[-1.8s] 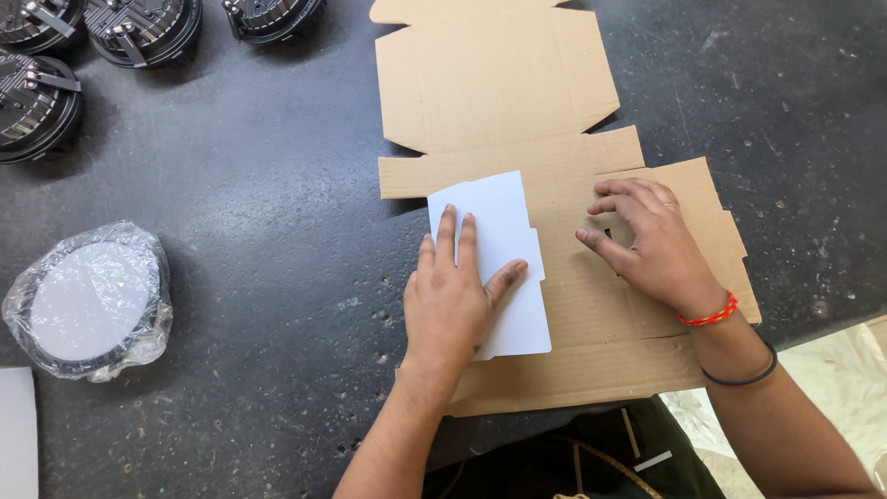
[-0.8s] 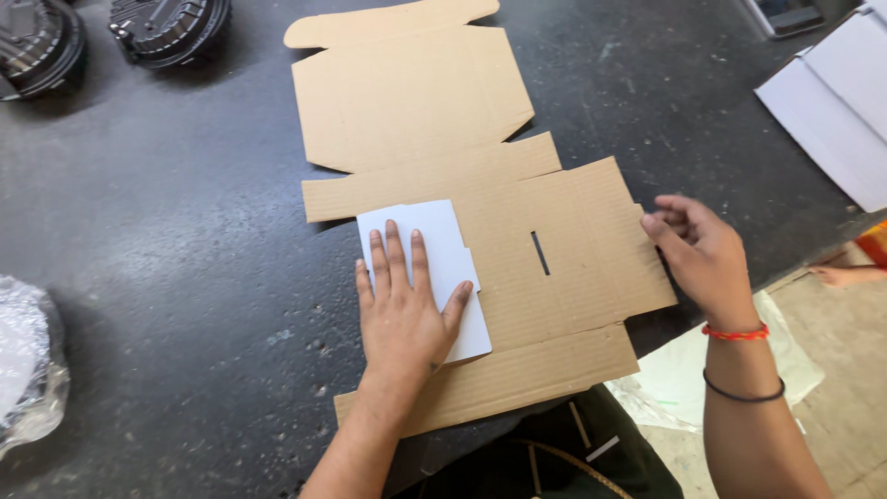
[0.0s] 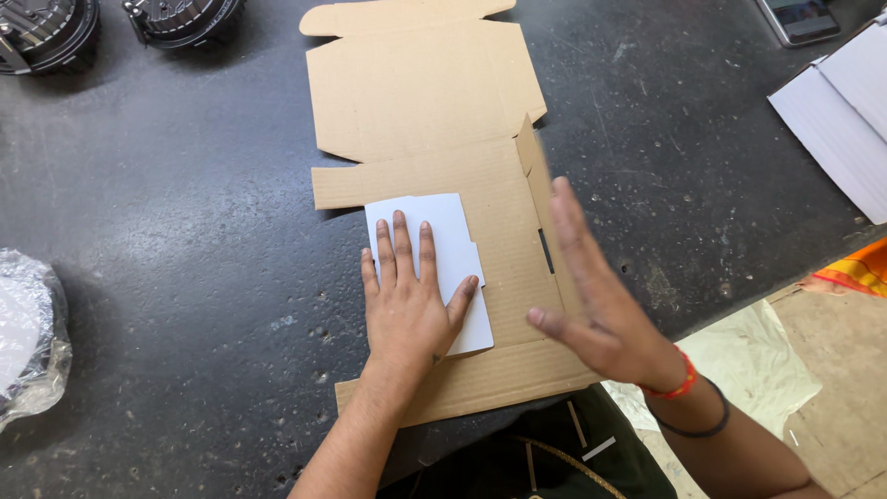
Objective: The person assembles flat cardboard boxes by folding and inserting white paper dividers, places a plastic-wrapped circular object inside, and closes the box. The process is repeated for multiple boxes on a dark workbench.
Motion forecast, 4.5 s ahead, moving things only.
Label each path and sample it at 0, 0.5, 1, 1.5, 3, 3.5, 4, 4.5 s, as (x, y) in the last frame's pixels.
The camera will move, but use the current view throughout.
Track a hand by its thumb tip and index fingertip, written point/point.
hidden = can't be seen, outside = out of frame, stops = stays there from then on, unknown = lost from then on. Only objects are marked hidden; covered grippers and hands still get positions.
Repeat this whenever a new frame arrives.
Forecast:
left hand: (472, 278)/(418, 225) (441, 264)/(410, 223) (447, 268)/(418, 226) (443, 275)/(414, 226) (412, 233)/(355, 174) (438, 248)/(417, 196) (462, 252)/(416, 197) (417, 243)/(368, 188)
right hand: (530, 310)/(554, 195) (461, 358)/(463, 244) (463, 330)/(451, 259) (471, 323)/(460, 243) (473, 273)/(514, 174) (470, 273)/(492, 188) (469, 272)/(486, 187) (515, 224)/(513, 166)

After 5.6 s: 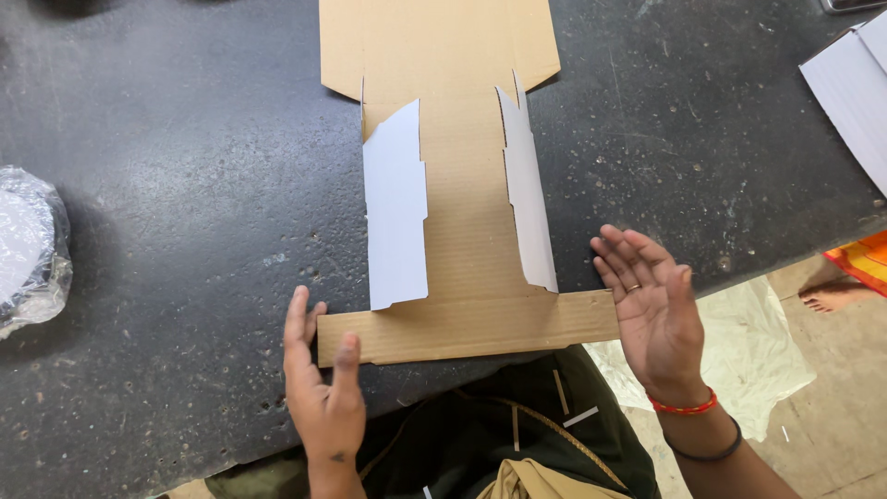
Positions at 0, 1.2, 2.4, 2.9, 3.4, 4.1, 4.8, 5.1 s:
brown and white cardboard box blank: (450, 173) (454, 175) (468, 176) (467, 179) (462, 173) (461, 176) (455, 168) (455, 167)
left hand: (349, 331)/(300, 294) (379, 333)/(362, 279) (441, 321)/(404, 270) (469, 320)/(399, 271) (471, 327)/(400, 275) (382, 337)/(393, 245) (384, 201)/(360, 147) (380, 197)/(361, 143)
right hand: (689, 266)/(628, 233) (728, 249)/(632, 221) (680, 254)/(600, 210) (593, 261)/(569, 200) (515, 290)/(556, 213) (636, 237)/(564, 184) (589, 94)/(534, 100) (589, 104)/(531, 105)

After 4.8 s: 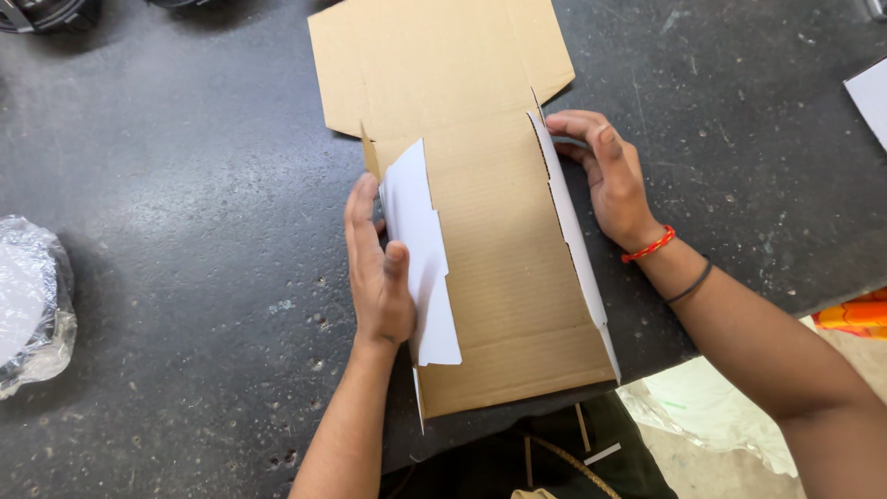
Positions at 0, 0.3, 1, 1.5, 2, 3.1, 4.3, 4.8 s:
brown and white cardboard box blank: (467, 201) (467, 201) (472, 206) (474, 206) (470, 214) (473, 221) stops
left hand: (393, 246)/(367, 179) (388, 241)/(368, 175) (444, 243)/(409, 182) (475, 253)/(427, 184) (478, 266)/(402, 184) (463, 249)/(411, 197) (498, 311)/(397, 185) (479, 309)/(392, 186)
right hand: (611, 122)/(549, 123) (612, 134)/(547, 129) (589, 143)/(543, 138) (597, 141)/(553, 135) (607, 138)/(557, 141) (604, 149)/(544, 145) (608, 208)/(546, 118) (613, 211)/(565, 107)

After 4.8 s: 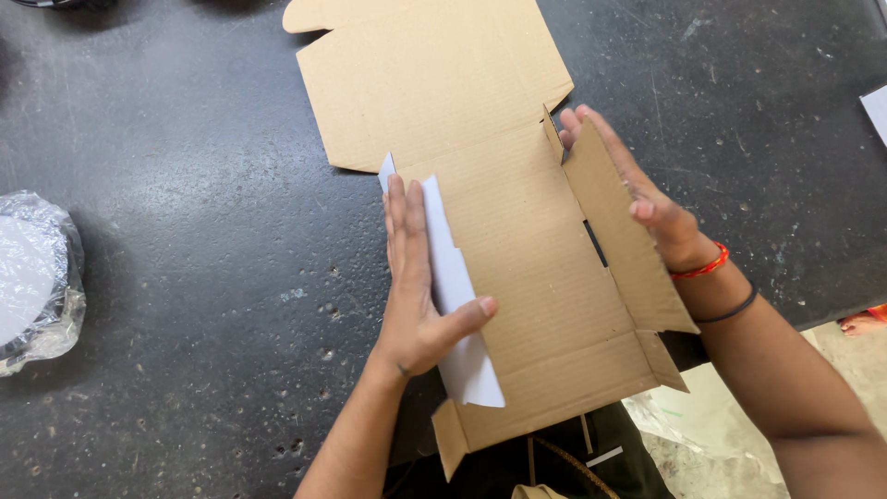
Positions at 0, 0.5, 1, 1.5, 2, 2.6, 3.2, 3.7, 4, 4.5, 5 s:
brown and white cardboard box blank: (488, 219) (491, 209) (492, 210) (495, 199) (515, 211) (537, 205) stops
left hand: (492, 307)/(410, 179) (335, 253)/(331, 176) (324, 238)/(328, 182) (290, 241)/(321, 186) (314, 239)/(327, 188) (335, 236)/(382, 195) (354, 222)/(399, 201) (347, 228)/(397, 202) (318, 229)/(382, 213) (323, 231)/(385, 192) (328, 229)/(388, 193)
right hand: (633, 215)/(585, 109) (680, 147)/(630, 77) (694, 130)/(634, 82) (712, 117)/(651, 77) (730, 105)/(605, 96) (725, 114)/(621, 96) (704, 126)/(620, 101) (703, 129)/(627, 103) (697, 131)/(628, 104) (694, 135)/(633, 107) (688, 138)/(632, 110)

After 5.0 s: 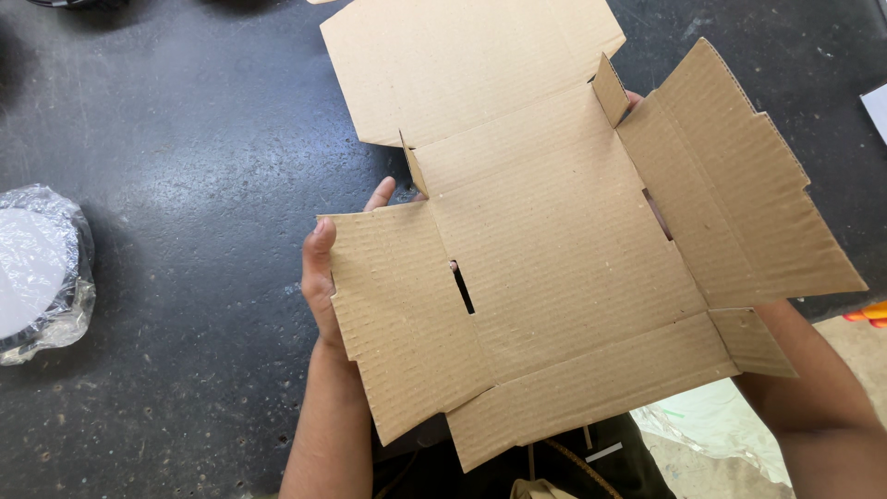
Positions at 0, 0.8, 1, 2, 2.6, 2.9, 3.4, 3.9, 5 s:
brown and white cardboard box blank: (536, 202) (511, 191) (489, 181) (488, 185) (481, 184) (482, 184) (476, 169) stops
left hand: (333, 222)/(391, 189) (304, 228)/(368, 182) (282, 230)/(353, 183) (267, 232)/(339, 185) (254, 239)/(331, 188) (256, 239)/(332, 188) (254, 230)/(338, 195) (306, 208)/(350, 188) (310, 212)/(335, 188)
right hand: (688, 135)/(633, 109) (662, 138)/(621, 109) (654, 139)/(616, 111) (639, 145)/(611, 116) (633, 148)/(607, 119) (640, 140)/(609, 116) (659, 136)/(634, 114) (589, 384)/(596, 353) (503, 371)/(503, 301)

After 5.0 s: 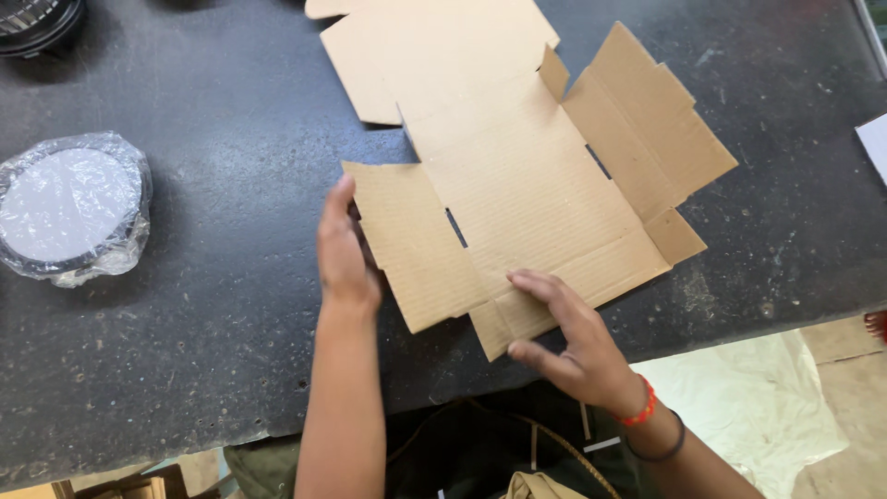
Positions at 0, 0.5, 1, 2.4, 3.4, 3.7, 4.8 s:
brown and white cardboard box blank: (506, 164) (496, 171) (510, 185) (499, 194) (516, 169) stops
left hand: (348, 184)/(370, 169) (489, 326)/(419, 269) (397, 308)/(405, 285) (435, 310)/(409, 260) (431, 293)/(410, 247) (437, 298)/(437, 250) (412, 195)/(392, 130)
right hand: (511, 350)/(516, 284) (519, 337)/(529, 292) (544, 376)/(541, 321) (537, 326)/(522, 285) (424, 220)/(443, 214) (425, 218)/(431, 204) (653, 134)/(657, 137)

